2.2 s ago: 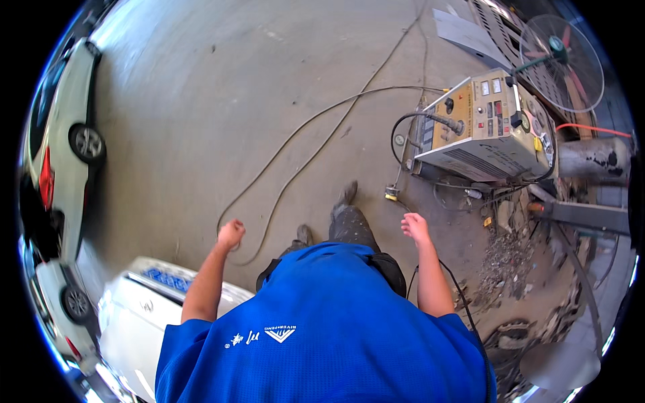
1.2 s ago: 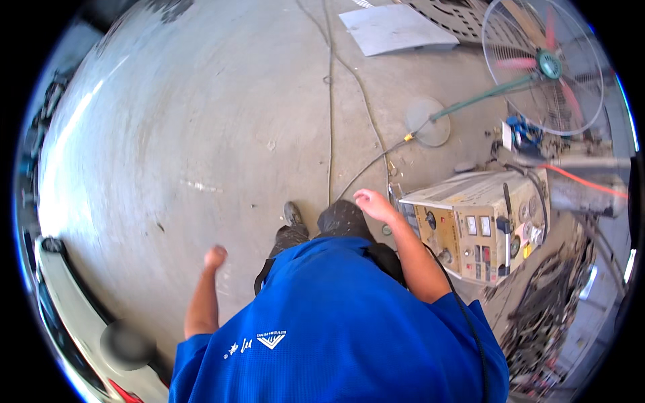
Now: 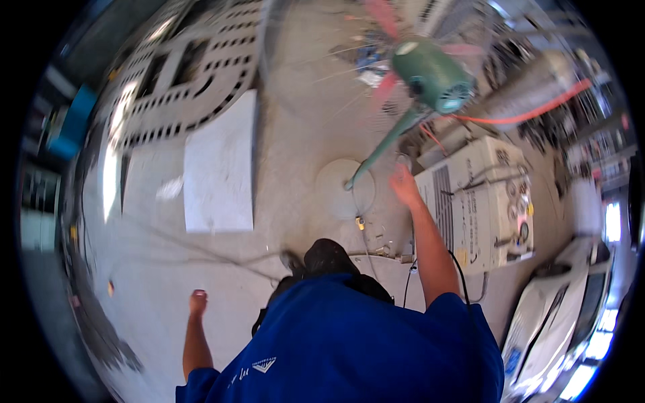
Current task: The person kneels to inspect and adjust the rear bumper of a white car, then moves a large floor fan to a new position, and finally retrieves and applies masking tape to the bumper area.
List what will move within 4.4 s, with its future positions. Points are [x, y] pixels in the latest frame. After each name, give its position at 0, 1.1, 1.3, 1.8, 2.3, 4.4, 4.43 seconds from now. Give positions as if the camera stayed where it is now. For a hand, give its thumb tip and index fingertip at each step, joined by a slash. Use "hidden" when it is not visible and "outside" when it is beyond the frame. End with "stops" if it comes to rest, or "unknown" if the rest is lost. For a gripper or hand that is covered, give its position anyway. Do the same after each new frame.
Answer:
green pedestal fan with red blades: [425, 74] [394, 85] [368, 80] [317, 68] [288, 101] [345, 385] [340, 392]
left hand: [203, 294]/[204, 293] [213, 173]/[212, 175] [211, 169]/[213, 168] [213, 163]/[214, 163] [195, 180]/[195, 176] [255, 133]/[255, 135] [257, 135]/[258, 136]
right hand: [388, 180]/[395, 167] [381, 142]/[391, 137] [360, 142]/[371, 138] [322, 144]/[338, 133] [307, 159]/[320, 160] [333, 331]/[333, 332] [330, 335]/[330, 335]

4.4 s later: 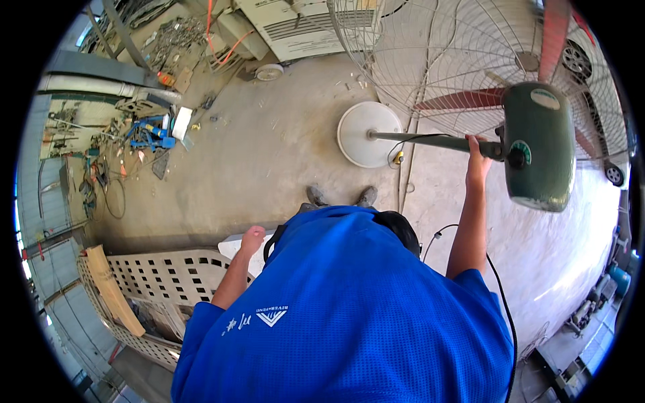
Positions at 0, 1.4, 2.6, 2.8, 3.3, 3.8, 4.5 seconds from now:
green pedestal fan with red blades: [535, 136] [567, 145] [542, 67] [522, 25] [520, 0] outside outside
left hand: [263, 232]/[264, 231] [303, 42]/[303, 42] [349, 16]/[352, 18] [345, 14]/[348, 16] [332, 28]/[334, 31] [339, 26]/[341, 29] [342, 24]/[343, 25]
right hand: [471, 138]/[470, 138] [511, 122]/[508, 125] [483, 55]/[483, 60] [478, 28]/[477, 32] [487, 16]/[488, 19] outside outside/[478, 1]

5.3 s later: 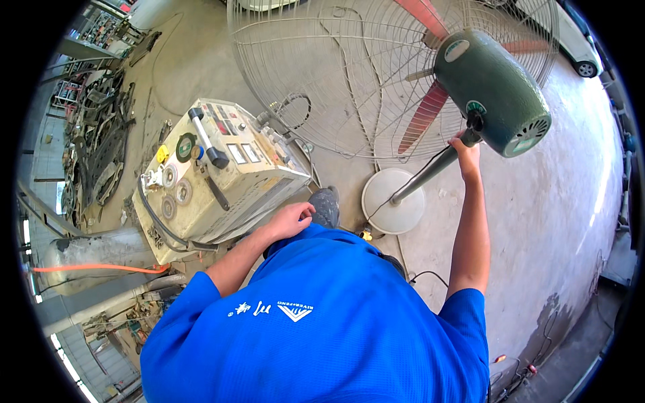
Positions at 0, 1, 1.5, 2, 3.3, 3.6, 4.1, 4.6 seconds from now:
green pedestal fan with red blades: [484, 86] [508, 94] [475, 116] [417, 74] outside outside outside outside
left hand: [310, 220]/[313, 214] [346, 76]/[360, 78] [267, 114]/[263, 117] [276, 79]/[274, 82] [257, 121]/[255, 123] [262, 178]/[262, 181] [158, 71]/[158, 73] [149, 147]/[150, 150]
right hand: [452, 141]/[455, 140] [454, 119]/[459, 118] [437, 142]/[438, 138] [414, 119]/[414, 116] [423, 27]/[423, 25] outside outside outside

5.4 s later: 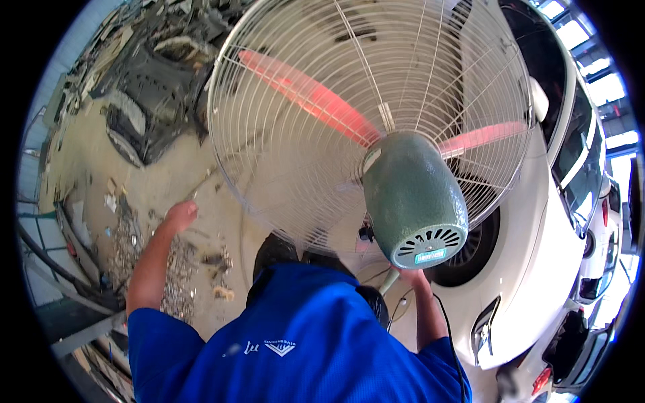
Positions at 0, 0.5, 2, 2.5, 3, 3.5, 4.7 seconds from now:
green pedestal fan with red blades: [408, 191] [443, 104] [448, 36] [463, 18] [475, 18] [483, 19] [455, 8]
left hand: [194, 218]/[192, 214] [209, 196]/[205, 200] outside [459, 2]/[456, 5] [470, 7]/[467, 10] [479, 4]/[475, 7] outside
right hand: [392, 262]/[392, 254] [422, 151]/[423, 148] [441, 47]/[444, 48] [451, 46]/[452, 46] [457, 46]/[459, 47] [464, 41]/[465, 43] [443, 25]/[444, 27]

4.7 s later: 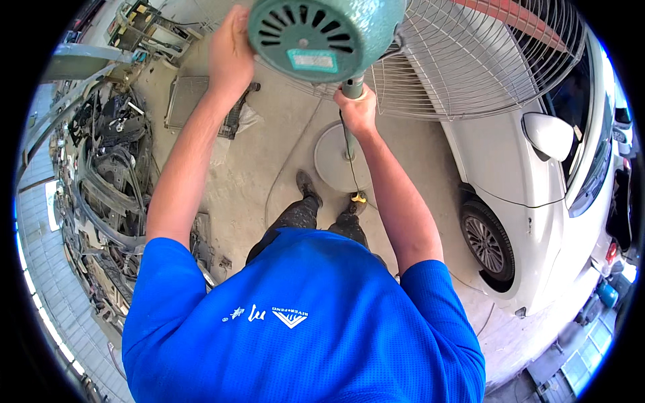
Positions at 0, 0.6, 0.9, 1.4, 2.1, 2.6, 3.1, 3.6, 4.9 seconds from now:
green pedestal fan with red blades: [328, 30] [268, 40] [276, 18] outside [365, 25] [380, 28] [373, 28] stops
left hand: [247, 24]/[250, 10] [197, 110]/[209, 108] [217, 83]/[224, 88] [274, 16]/[280, 36] [301, 54]/[311, 78] [317, 63]/[324, 85] [312, 59]/[322, 84] [311, 59]/[322, 87] [313, 63]/[315, 82]
right hand: [339, 93]/[342, 91] [312, 85]/[312, 73] [312, 70]/[314, 57] [344, 72]/[350, 65] [355, 96]/[356, 79] [364, 91]/[369, 81] [362, 92]/[365, 81] stops

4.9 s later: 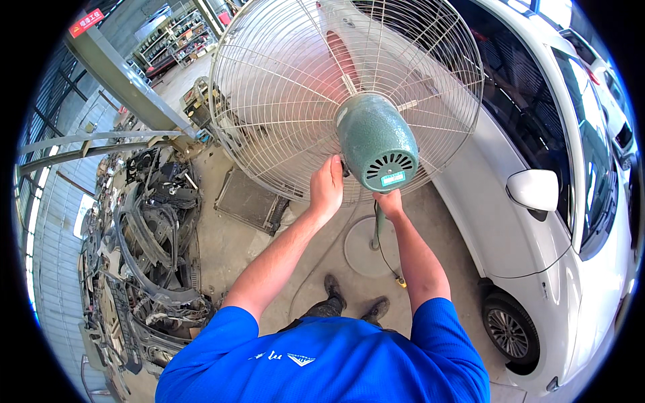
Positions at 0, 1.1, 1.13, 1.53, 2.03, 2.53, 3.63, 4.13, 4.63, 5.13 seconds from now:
green pedestal fan with red blades: [375, 138] [374, 138] [375, 138] [395, 145] [438, 174] [415, 134] [336, 88] [341, 105] [326, 100] [327, 81]
left hand: [336, 158]/[338, 173] [333, 166]/[336, 184] [333, 172]/[334, 190] [321, 285]/[315, 285] [261, 258]/[260, 263] [250, 292]/[249, 294] [257, 237]/[258, 240] [265, 218]/[265, 220] [274, 209]/[274, 210] [287, 238]/[284, 243]
right hand: [375, 192]/[377, 186] [375, 194]/[378, 186] [376, 193]/[378, 185] [381, 197]/[382, 190] [393, 207]/[393, 201] [380, 176]/[379, 170] [331, 124]/[335, 117] [336, 136]/[340, 127] [330, 134]/[333, 124] [334, 108]/[337, 107]

